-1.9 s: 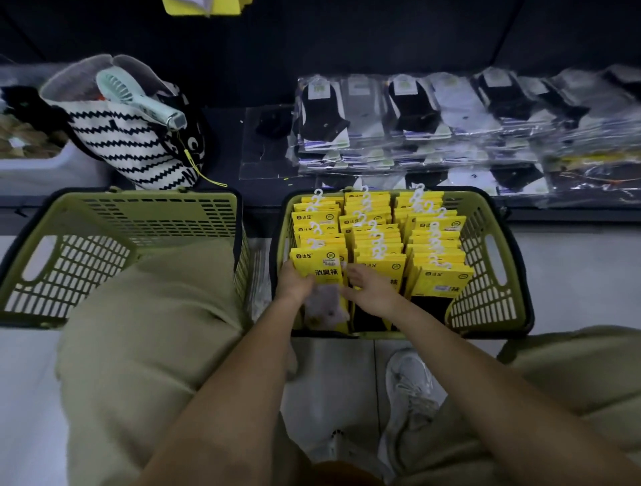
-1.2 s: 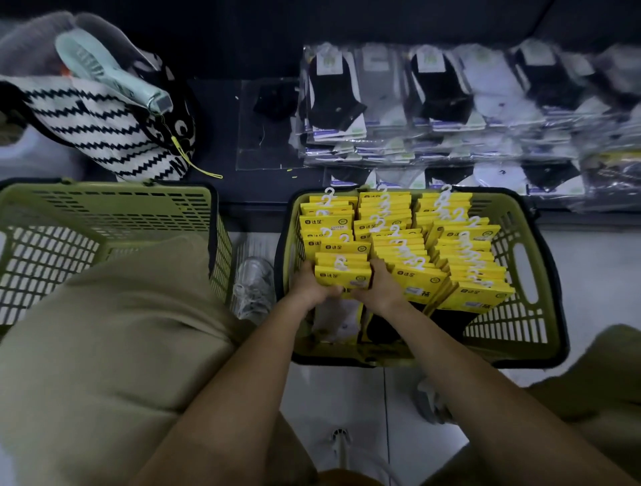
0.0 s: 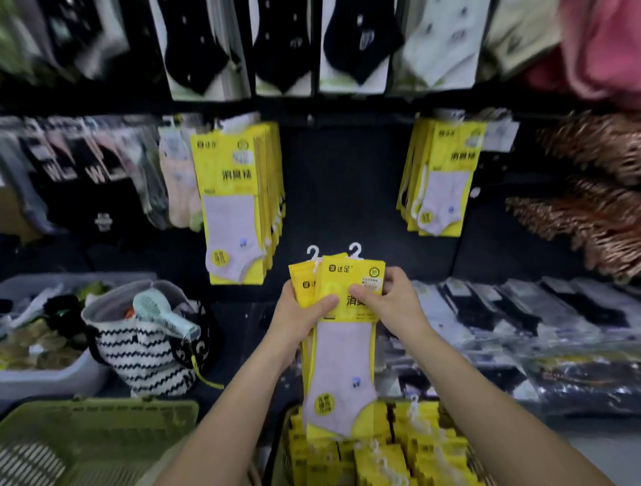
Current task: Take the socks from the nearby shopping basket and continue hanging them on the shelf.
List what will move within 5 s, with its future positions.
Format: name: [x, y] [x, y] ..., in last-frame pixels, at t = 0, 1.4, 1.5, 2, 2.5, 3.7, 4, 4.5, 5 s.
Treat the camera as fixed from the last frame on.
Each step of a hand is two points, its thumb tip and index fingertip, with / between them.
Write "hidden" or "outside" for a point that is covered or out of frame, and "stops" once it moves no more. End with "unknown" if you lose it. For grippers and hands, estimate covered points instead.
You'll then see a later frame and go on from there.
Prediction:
lavender socks on yellow card: [345, 351] [321, 195] [315, 187] [315, 187] hidden hidden hidden hidden hidden
lavender socks on yellow card: hidden [270, 227] [277, 229] [290, 237] [320, 210] hidden hidden hidden hidden
white socks on yellow card: hidden hidden hidden hidden [244, 238] [307, 235] [313, 203] [294, 185] [280, 183]
black socks on yellow card: hidden hidden hidden hidden hidden hidden [271, 244] [238, 239] [289, 244]
left hand: [337, 294]/[316, 277] [266, 158]/[247, 148] [272, 159]/[252, 148] [284, 179]/[263, 156] [243, 177]/[230, 164] [296, 185]/[290, 172] [268, 171]/[264, 161] [232, 165]/[222, 139] [284, 172]/[270, 161]
right hand: [349, 282]/[363, 274] [325, 143]/[332, 149] [299, 150]/[310, 152] [311, 141]/[309, 142] [327, 114]/[324, 124] [320, 156]/[320, 161] [334, 115]/[329, 120] [318, 111]/[317, 118] [302, 170]/[319, 156]

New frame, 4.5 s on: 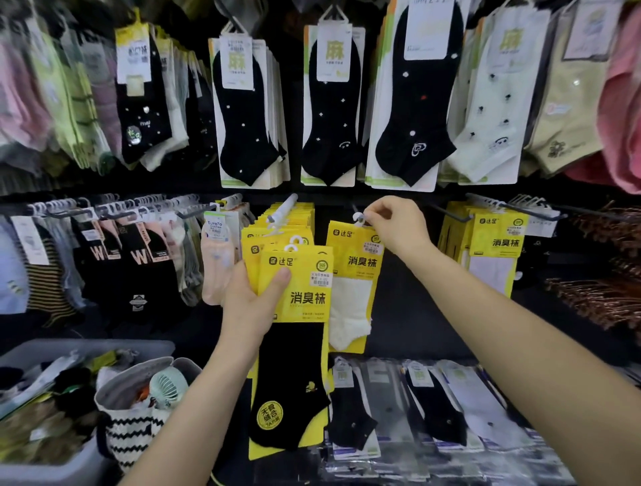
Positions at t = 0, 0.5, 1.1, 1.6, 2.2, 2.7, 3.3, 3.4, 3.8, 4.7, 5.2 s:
black socks on yellow card: [291, 349] [339, 347] [392, 307] [374, 300] [368, 295] hidden hidden hidden hidden hidden hidden
grey socks on yellow card: hidden hidden [310, 333] [296, 342] [315, 337] [371, 317] [367, 313] [373, 311] [365, 305] hidden hidden
black socks on yellow card: hidden hidden hidden hidden hidden [321, 316] [293, 322] [294, 322] [298, 320] [356, 328] [358, 301]
left hand: [287, 266]/[282, 243] [337, 271]/[321, 258] [287, 251]/[291, 247] [276, 257]/[283, 246] [302, 254]/[302, 252] [309, 253]/[311, 248] [271, 258]/[276, 250] [272, 258]/[277, 250] [278, 256]/[282, 246] [359, 260]/[362, 261] [351, 237]/[322, 217]
right hand: [367, 207]/[367, 214] [353, 267]/[369, 251] [400, 235]/[401, 228] [372, 229]/[371, 225] [371, 230]/[379, 227] [387, 228]/[386, 231] [375, 223]/[371, 226] [381, 220]/[376, 223] [371, 216]/[368, 220] [371, 229]/[371, 237] [363, 216]/[361, 227]

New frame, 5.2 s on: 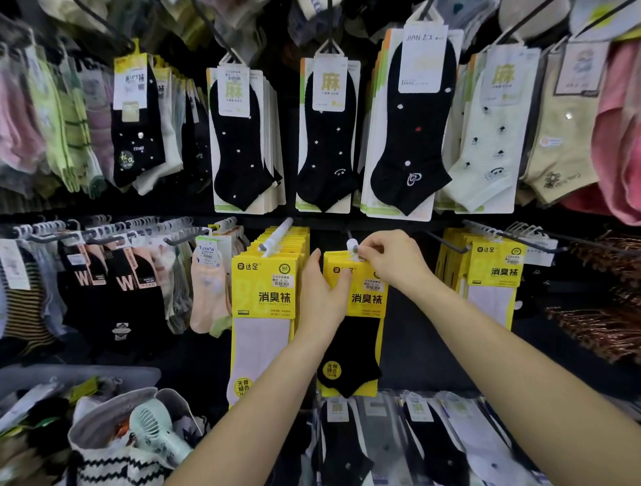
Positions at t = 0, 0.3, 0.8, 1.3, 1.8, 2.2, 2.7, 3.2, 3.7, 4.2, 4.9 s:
black socks on yellow card: [354, 329] [355, 329] [345, 318] [341, 306] [341, 306] [341, 306] [341, 306] [341, 306] [341, 306] [341, 306] hidden
black socks on yellow card: hidden hidden hidden outside outside outside outside outside outside [390, 481] [377, 336]
left hand: [346, 267]/[316, 244] [356, 272]/[336, 255] [352, 273]/[343, 261] outside/[348, 452] outside outside outside outside outside [352, 373]/[357, 359] [279, 287]/[283, 280]
right hand: [358, 244]/[356, 256] [360, 271]/[368, 257] [359, 269]/[370, 256] outside/[425, 458] outside outside outside outside outside [388, 371]/[389, 367] [369, 263]/[372, 268]

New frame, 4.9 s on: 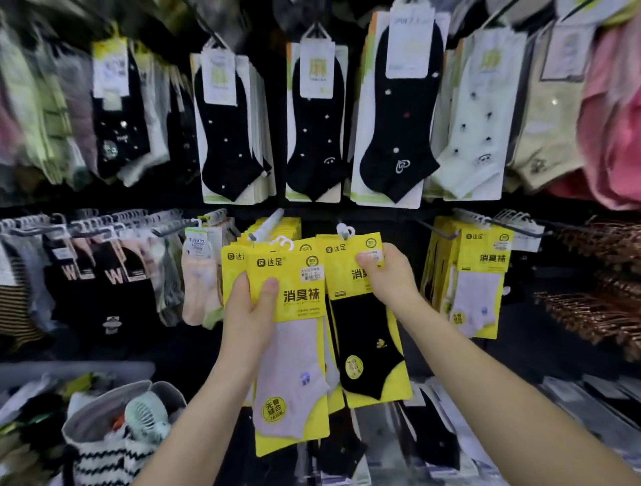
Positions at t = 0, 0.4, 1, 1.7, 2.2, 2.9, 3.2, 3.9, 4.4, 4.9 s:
lavender socks on yellow card: [290, 351] [298, 349] [364, 335] [357, 316] hidden hidden hidden hidden hidden hidden
grey socks on yellow card: hidden hidden [301, 340] [317, 346] [347, 351] [341, 355] [345, 331] [361, 314] hidden hidden
beige socks on yellow card: hidden hidden hidden hidden [299, 366] [297, 349] [297, 342] [320, 346] [352, 326] [342, 327]
left hand: [269, 276]/[274, 269] [287, 275]/[292, 268] [272, 273]/[280, 271] [293, 279]/[301, 276] [319, 293]/[312, 278] [327, 300]/[317, 285] [284, 288]/[283, 280] [313, 290]/[310, 278] [340, 277]/[323, 253] [333, 273]/[309, 248]
right hand: [360, 251]/[363, 256] [361, 250]/[372, 254] [376, 257]/[378, 253] [347, 264]/[363, 262] [361, 269]/[371, 263] [362, 259]/[362, 272] [364, 224]/[363, 237] [347, 238]/[349, 248] [368, 241]/[366, 243] [353, 246]/[352, 247]

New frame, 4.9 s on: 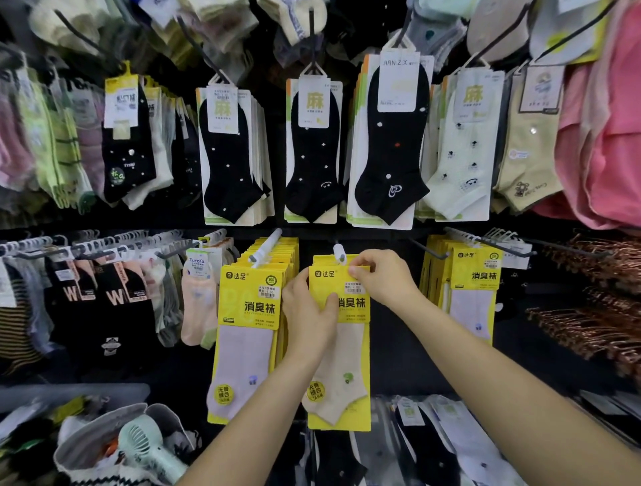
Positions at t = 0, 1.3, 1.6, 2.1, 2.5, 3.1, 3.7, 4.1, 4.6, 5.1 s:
beige socks on yellow card: [340, 346] [339, 302] stops
beige socks on yellow card: hidden outside outside outside outside outside outside outside [382, 462] [356, 425]
left hand: [331, 292]/[308, 268] [350, 455]/[317, 415] outside outside outside outside outside/[350, 477] [357, 441]/[350, 422] [351, 356]/[342, 344] [335, 324]/[328, 317]
right hand: [349, 266]/[349, 267] [396, 471]/[403, 423] outside outside outside outside outside [378, 424]/[395, 420] [384, 336]/[392, 328] [368, 300]/[368, 305]

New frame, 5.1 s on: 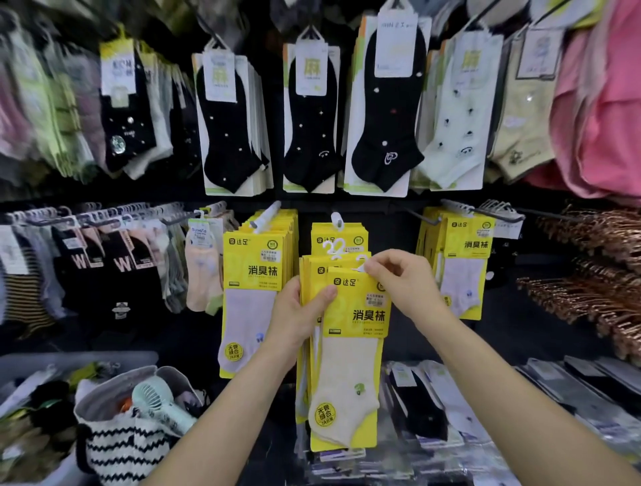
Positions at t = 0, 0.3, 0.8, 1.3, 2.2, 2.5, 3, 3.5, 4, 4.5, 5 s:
beige socks on yellow card: [350, 359] [349, 338] [344, 301] hidden hidden hidden hidden hidden hidden hidden hidden
white butterfly socks on yellow card: hidden [308, 336] [267, 327] [324, 337] [349, 305] [357, 316] [361, 317] [362, 317] [353, 309] [358, 312] hidden
grey socks on yellow card: hidden hidden hidden hidden [281, 333] [285, 338] [283, 339] [282, 343] [276, 343] [321, 340] [359, 314]
left hand: [332, 285]/[326, 278] [304, 278]/[300, 274] [246, 263]/[245, 256] [312, 272]/[307, 266] [257, 267]/[262, 258] [260, 272]/[265, 266] [260, 274]/[266, 267] [260, 276]/[265, 270] [256, 276]/[262, 267] [307, 269]/[308, 267] [264, 266]/[273, 268]
right hand: [363, 262]/[363, 266] [365, 242]/[361, 247] [345, 222]/[343, 231] [327, 257]/[348, 250] [353, 217]/[358, 221] [353, 224]/[357, 230] [356, 224]/[361, 234] [352, 224]/[353, 231] [351, 234]/[351, 231] [324, 262]/[341, 263] [367, 231]/[367, 238]

